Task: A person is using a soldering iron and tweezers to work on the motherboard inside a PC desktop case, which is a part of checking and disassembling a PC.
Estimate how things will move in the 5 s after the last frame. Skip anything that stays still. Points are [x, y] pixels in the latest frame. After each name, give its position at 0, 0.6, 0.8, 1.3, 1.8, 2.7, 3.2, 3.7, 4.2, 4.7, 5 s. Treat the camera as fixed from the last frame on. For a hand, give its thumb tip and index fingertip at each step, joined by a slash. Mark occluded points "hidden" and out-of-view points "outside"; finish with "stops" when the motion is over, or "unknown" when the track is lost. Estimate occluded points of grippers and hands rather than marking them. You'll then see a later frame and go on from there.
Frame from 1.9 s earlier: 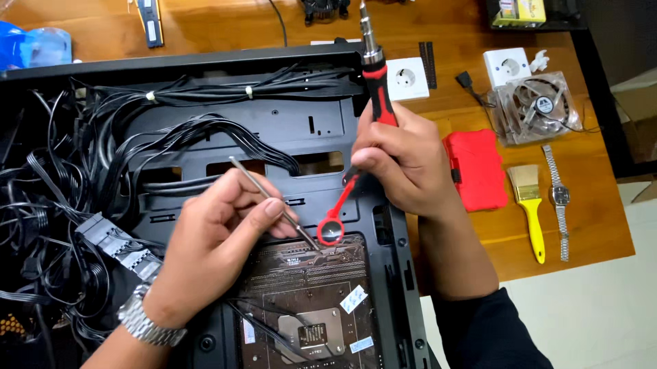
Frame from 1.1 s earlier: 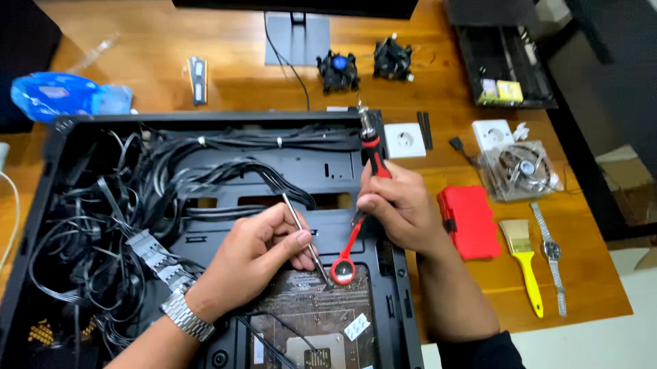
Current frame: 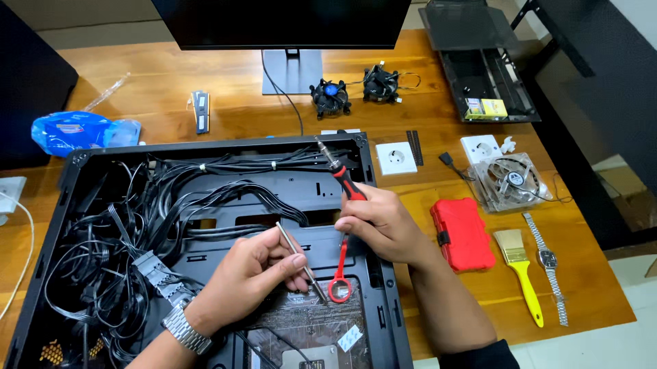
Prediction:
red and black screwdriver-like tool: [342, 176] [340, 188] [337, 187] [333, 184] [328, 191] [324, 199] [336, 176] [342, 169] [337, 170] [339, 171] [334, 179]
red magnifier with metal handle: [341, 269] [344, 271] [344, 273] [347, 271] [347, 275] [349, 280] [348, 265] [352, 261] [348, 262] [347, 263] [344, 267]
right hand: [340, 220]/[345, 231] [339, 241]/[344, 240] [338, 239]/[345, 241] [338, 231]/[348, 238] [335, 239]/[345, 243] [333, 246]/[347, 247] [339, 221]/[352, 232] [343, 214]/[353, 226] [339, 216]/[348, 226] [339, 220]/[348, 228] [338, 228]/[344, 236]

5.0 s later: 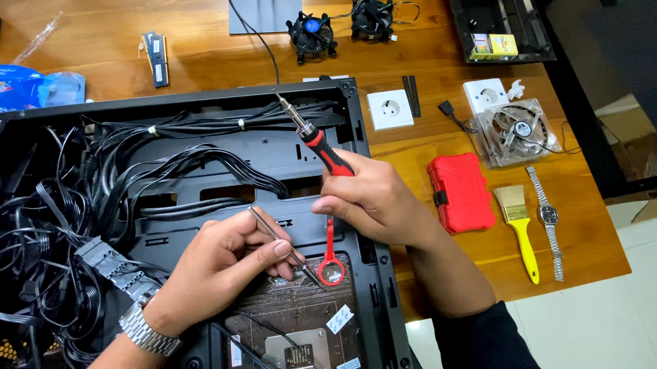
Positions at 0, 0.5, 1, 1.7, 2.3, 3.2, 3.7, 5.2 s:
red and black screwdriver-like tool: [314, 139] [309, 147] [307, 151] [303, 166] [300, 162] [296, 156] [275, 161] [274, 156]
red magnifier with metal handle: [331, 248] [326, 252] [334, 257] [335, 265] [330, 265] [323, 262] [311, 272] [307, 266]
metal tweezers: [286, 248] [286, 247] [285, 247] [285, 246] [284, 245] [283, 242] [253, 259] [186, 271]
left hand: [287, 248]/[286, 255] [287, 246]/[286, 253] [286, 246]/[285, 253] [286, 245]/[285, 253] [287, 245]/[284, 251] [287, 242]/[280, 251] [258, 265]/[258, 270] [122, 308]/[139, 303]
right hand: [321, 204]/[329, 209] [314, 211]/[330, 212] [317, 212]/[338, 216] [317, 231]/[336, 226] [313, 225]/[337, 224] [306, 217]/[325, 222] [286, 223]/[315, 225] [285, 214]/[313, 221]

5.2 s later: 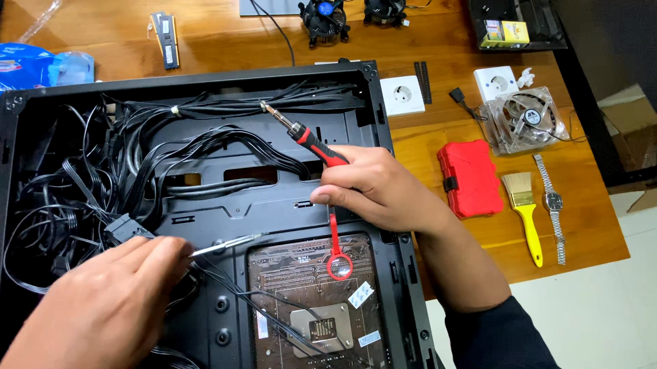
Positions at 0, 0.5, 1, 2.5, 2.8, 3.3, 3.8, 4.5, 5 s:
red and black screwdriver-like tool: [305, 136] [308, 135] [305, 134] [307, 130] [307, 130] [299, 130] [282, 135] [258, 142] [242, 145]
red magnifier with metal handle: [336, 243] [337, 242] [335, 242] [334, 241] [334, 241] [331, 243] [321, 246] [305, 248] [293, 250]
metal tweezers: [210, 249] [257, 245] [209, 283] [96, 195] [154, 220] [168, 228] [174, 232] [183, 236] [190, 238]
left hand: [152, 283]/[168, 278] [236, 314]/[251, 271] [228, 280]/[246, 278] [50, 187]/[75, 181] [130, 194]/[153, 199] [153, 200]/[174, 205] [156, 201]/[178, 207] [168, 208]/[191, 213] [175, 208]/[198, 219]
right hand: [316, 192]/[340, 201] [318, 191]/[340, 199] [316, 190]/[337, 201] [317, 187]/[332, 199] [317, 187]/[332, 200] [310, 188]/[325, 200] [296, 193]/[309, 203] [277, 198]/[304, 206] [261, 202]/[299, 204]

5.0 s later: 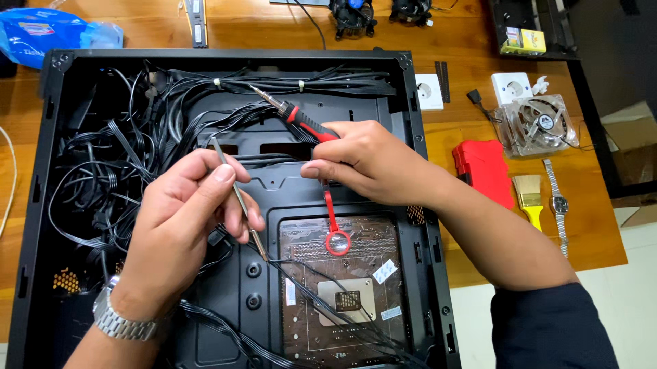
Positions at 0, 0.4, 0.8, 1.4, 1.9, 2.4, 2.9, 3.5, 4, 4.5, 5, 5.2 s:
red and black screwdriver-like tool: [294, 115] [282, 114] [270, 117] [253, 121] [242, 123] [234, 123] [429, 70] [434, 63] [433, 70] [428, 81] [404, 87] [402, 88]
red magnifier with metal handle: [333, 219] [323, 221] [313, 222] [303, 224] [296, 225] [290, 226] [360, 201] [372, 189] [370, 200] [367, 208] stops
metal tweezers: [239, 198] [239, 198] [235, 200] [232, 202] [232, 205] [234, 206] [245, 206] [304, 288] [292, 287] [270, 324] [287, 340] [294, 341]
thin black cable strands: [319, 301] [319, 301] [319, 301] [319, 301] [319, 301] [319, 301] [319, 301] [319, 301] [326, 327] [309, 359] [327, 363] [331, 364]
left hand: [229, 168]/[247, 182] [228, 170]/[247, 184] [222, 171]/[243, 184] [218, 172]/[238, 184] [220, 175]/[240, 187] [219, 177]/[239, 189] [233, 176]/[249, 194] [285, 285]/[312, 266] [286, 316]/[308, 279] [262, 365]/[274, 334] outside/[292, 353] outside/[301, 354]
right hand: [307, 170]/[340, 177] [296, 171]/[327, 180] [284, 175]/[311, 182] [271, 177]/[301, 183] [262, 178]/[285, 184] [256, 179]/[286, 185] [414, 124]/[382, 150] [426, 115]/[388, 145] [424, 123]/[384, 149] [418, 130]/[384, 156] [389, 139]/[371, 166] [389, 141]/[373, 168]

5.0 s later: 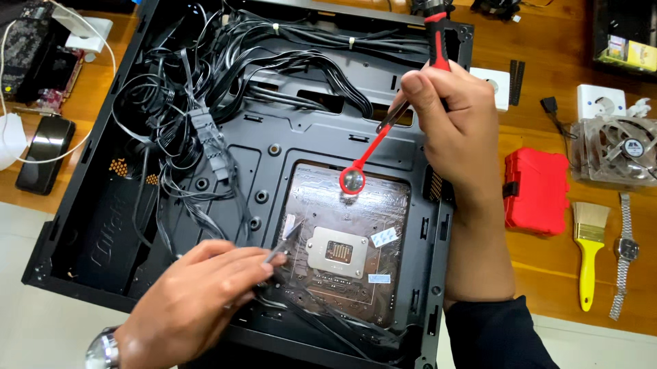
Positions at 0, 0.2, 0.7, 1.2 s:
metal tweezers: [269, 258] [273, 259] [263, 267] [286, 264]
left hand: [249, 289]/[269, 270] [252, 288]/[274, 268] [232, 292]/[260, 276] [267, 293]/[285, 274]

